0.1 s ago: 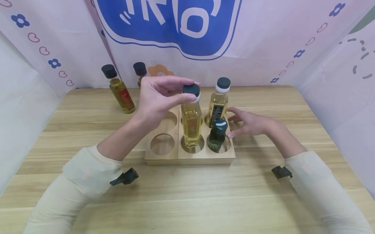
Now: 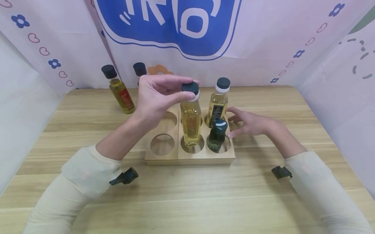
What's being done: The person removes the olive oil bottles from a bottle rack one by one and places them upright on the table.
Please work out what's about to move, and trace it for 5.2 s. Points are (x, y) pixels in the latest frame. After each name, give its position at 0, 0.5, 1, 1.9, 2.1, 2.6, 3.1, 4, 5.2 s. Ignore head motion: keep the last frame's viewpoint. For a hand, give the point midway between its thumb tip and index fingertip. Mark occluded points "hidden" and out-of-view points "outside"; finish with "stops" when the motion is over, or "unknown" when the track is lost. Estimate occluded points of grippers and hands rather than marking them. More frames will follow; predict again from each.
tall clear bottle of yellow oil: (190, 118) (186, 112) (181, 103) (172, 95) (171, 93) (170, 88) (170, 85) (173, 79) (171, 84)
left hand: (189, 87) (182, 78) (173, 68) (163, 58) (161, 55) (160, 51) (162, 49) (167, 46) (168, 54)

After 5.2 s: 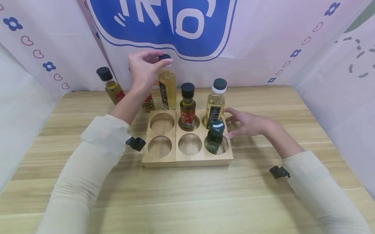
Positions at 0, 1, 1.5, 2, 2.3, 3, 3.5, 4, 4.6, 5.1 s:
left hand: (164, 55) (162, 58) (162, 59) (160, 58) (161, 57) (163, 60) (178, 77) (185, 88) stops

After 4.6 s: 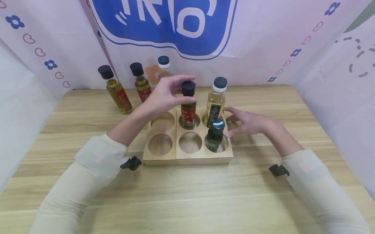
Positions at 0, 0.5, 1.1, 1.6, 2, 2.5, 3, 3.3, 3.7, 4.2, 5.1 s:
red-label oil bottle with black cap: (188, 107) (188, 107) (188, 107) (188, 106) (188, 104) (188, 102) (188, 99) (187, 97) (187, 95) (186, 94) (191, 83)
left hand: (190, 89) (188, 88) (187, 88) (187, 87) (186, 82) (187, 79) (186, 75) (185, 72) (185, 70) (184, 68) (189, 58)

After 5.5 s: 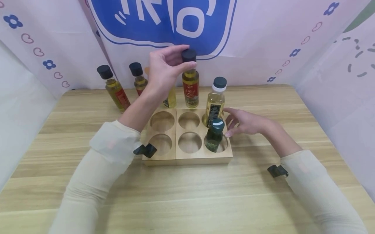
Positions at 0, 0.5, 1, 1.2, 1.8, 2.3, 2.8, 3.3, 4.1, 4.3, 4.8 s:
left hand: (188, 55) (186, 56) (188, 62) (188, 62) (189, 64) (188, 65) (189, 64) (189, 64) (189, 65) (188, 64) (179, 75)

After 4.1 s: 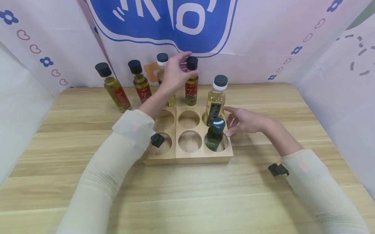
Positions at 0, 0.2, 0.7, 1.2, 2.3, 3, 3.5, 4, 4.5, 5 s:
left hand: (189, 62) (188, 62) (179, 73) (170, 96) (152, 120) (152, 121) unknown

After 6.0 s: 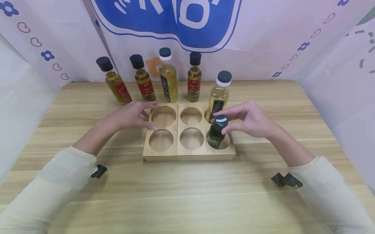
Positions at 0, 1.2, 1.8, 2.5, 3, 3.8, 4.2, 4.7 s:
dark green olive oil bottle: (217, 132) (222, 128) (225, 124) (229, 119) (238, 112) (248, 104) (249, 100) (249, 96)
right hand: (213, 125) (220, 118) (223, 114) (229, 106) (240, 96) (251, 86) (253, 81) (252, 78)

